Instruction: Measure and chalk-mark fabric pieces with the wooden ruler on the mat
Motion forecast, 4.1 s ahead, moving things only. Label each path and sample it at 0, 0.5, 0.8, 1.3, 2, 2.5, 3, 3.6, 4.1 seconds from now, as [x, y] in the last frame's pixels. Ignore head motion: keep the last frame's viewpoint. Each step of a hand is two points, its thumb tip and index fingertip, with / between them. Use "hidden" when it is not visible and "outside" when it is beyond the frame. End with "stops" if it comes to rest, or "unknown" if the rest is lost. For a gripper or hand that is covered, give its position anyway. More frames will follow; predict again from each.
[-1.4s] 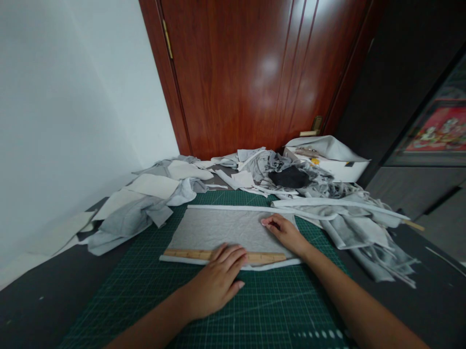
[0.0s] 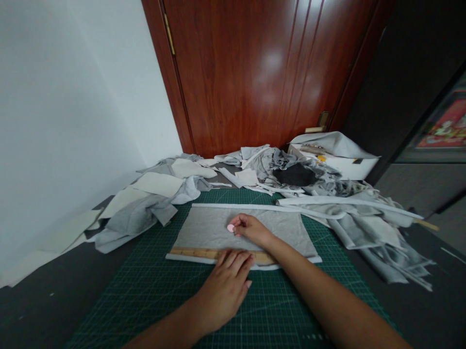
pink tailor's chalk: [231, 228] [220, 230] [187, 239] [176, 245] [177, 245] [197, 245] [211, 245] [238, 245] [277, 247]
left hand: [249, 282]/[259, 262] [251, 280]/[258, 260] [252, 282]/[256, 269] [250, 286]/[256, 277] [248, 287]/[255, 278] [252, 282]/[255, 265] [252, 280]/[255, 259] stops
right hand: [231, 230]/[231, 226] [219, 231]/[219, 230] [186, 241]/[187, 239] [173, 247]/[174, 244] [175, 247]/[175, 244] [196, 248]/[194, 246] [211, 247]/[209, 248] [240, 247]/[236, 248] [277, 248]/[275, 250]

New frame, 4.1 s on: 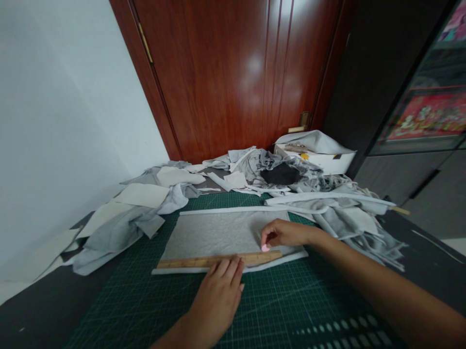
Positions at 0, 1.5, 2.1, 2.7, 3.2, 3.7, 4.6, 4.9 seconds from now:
wooden ruler: [221, 261] [221, 261] [221, 259] [218, 263] [242, 249] [221, 253] [228, 242] [246, 235]
pink tailor's chalk: [266, 248] [281, 215] [286, 215] [272, 220] [274, 218] [279, 218] [287, 217] [287, 217]
gray fabric panel with curled edges: [231, 238] [231, 238] [231, 237] [224, 242] [226, 241] [207, 247] [205, 240] [205, 240]
left hand: [244, 283]/[246, 264] [238, 275]/[247, 262] [223, 265]/[228, 259] [224, 269]/[238, 264] [247, 257]/[257, 250] [226, 260]/[237, 251] [224, 218]/[226, 211] [207, 209]/[211, 209]
right hand: [265, 249]/[264, 252] [281, 214]/[280, 214] [285, 214]/[284, 215] [271, 220]/[270, 218] [274, 217]/[272, 217] [286, 215]/[281, 211] [253, 248]/[246, 243] [265, 243]/[257, 238]

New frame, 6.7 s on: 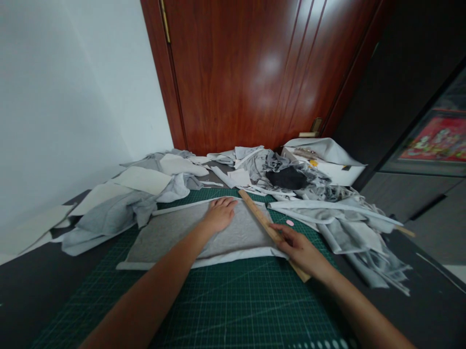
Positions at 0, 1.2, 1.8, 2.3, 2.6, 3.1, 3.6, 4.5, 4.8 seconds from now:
wooden ruler: [268, 228] [248, 253] [241, 255] [239, 255] [239, 255] [239, 255] [239, 253] [244, 257] [244, 256]
right hand: [278, 243]/[269, 226] [247, 269]/[249, 246] [257, 255]/[245, 248] [252, 254]/[244, 254] [252, 267]/[245, 261] [262, 284]/[250, 290] [255, 278]/[247, 279] [237, 230]/[236, 215] [239, 227]/[235, 215]

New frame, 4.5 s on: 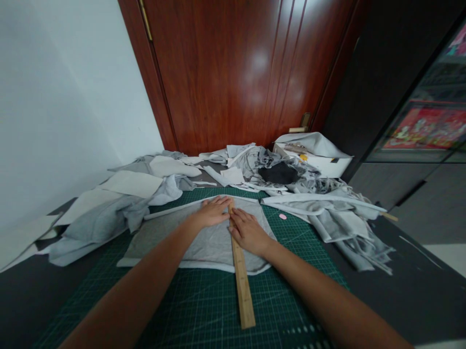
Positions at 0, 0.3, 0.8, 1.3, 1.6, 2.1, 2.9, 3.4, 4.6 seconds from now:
gray fabric panel with curled edges: [202, 237] [201, 236] [197, 244] [197, 245] [196, 246] [200, 238] stops
left hand: [228, 214]/[232, 200] [225, 215]/[231, 203] [227, 276]/[239, 275] [226, 286]/[251, 292] [226, 305]/[244, 312] [237, 252]/[242, 249] [235, 272]/[249, 250] [235, 278]/[249, 254] [235, 282]/[252, 255]
right hand: [230, 228]/[229, 214] [232, 225]/[228, 214] [232, 224]/[229, 214] [238, 224]/[229, 212] [237, 224]/[229, 212] [235, 227]/[229, 212] [270, 292]/[256, 281] [262, 284]/[254, 275] [263, 286]/[257, 285]

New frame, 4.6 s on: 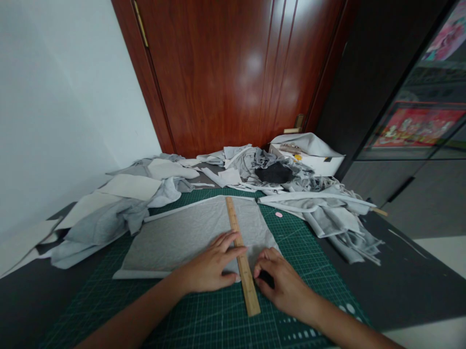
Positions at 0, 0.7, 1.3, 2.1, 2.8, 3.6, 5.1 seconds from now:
pink tailor's chalk: [279, 214] [279, 214] [279, 214] [279, 214] [278, 213] [234, 199] [237, 218]
left hand: [234, 278]/[249, 251] [229, 261]/[244, 241] [240, 248]/[242, 237] [239, 255]/[242, 235] [241, 255]/[239, 226] [239, 249]/[238, 228] [239, 248]/[239, 227]
right hand: [261, 280]/[255, 280] [245, 231]/[235, 224] [248, 234]/[236, 221] [248, 235]/[236, 222] [279, 212]/[280, 211] [235, 199]/[234, 201] [239, 216]/[237, 216]

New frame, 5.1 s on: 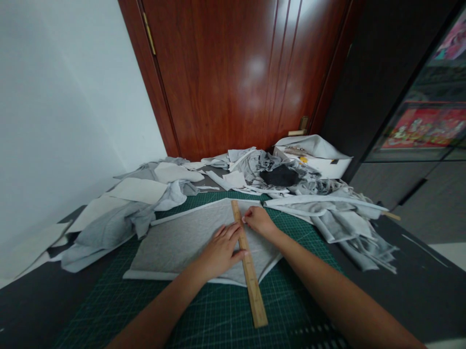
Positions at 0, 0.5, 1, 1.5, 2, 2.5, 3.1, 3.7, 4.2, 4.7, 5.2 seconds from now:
wooden ruler: [245, 252] [245, 252] [245, 253] [246, 252] [245, 252] [245, 251] [245, 251] [252, 255] [277, 261] [266, 263] [219, 274]
pink tailor's chalk: [244, 221] [249, 239] [262, 254] [281, 220] [276, 214] [272, 220] [275, 216] [268, 215] [280, 212] [266, 219] [259, 225]
gray fabric panel with curled edges: [207, 241] [207, 241] [207, 241] [207, 241] [207, 241] [207, 241] [207, 241] [213, 243] [234, 253] [232, 254] [235, 260]
left hand: [247, 253]/[246, 231] [247, 252]/[246, 231] [246, 252]/[246, 231] [247, 251]/[246, 230] [247, 251]/[246, 230] [247, 251]/[246, 230] [247, 251]/[245, 230] [253, 254]/[252, 231] [283, 263]/[279, 242] [272, 270]/[265, 245] [220, 297]/[224, 262]
right hand: [245, 219]/[244, 220] [251, 236]/[248, 236] [261, 253]/[260, 253] [280, 219]/[279, 221] [278, 214]/[276, 210] [273, 223]/[268, 216] [275, 215]/[276, 215] [268, 216]/[268, 217] [278, 212]/[279, 214] [266, 218]/[266, 220] [261, 223]/[262, 224]

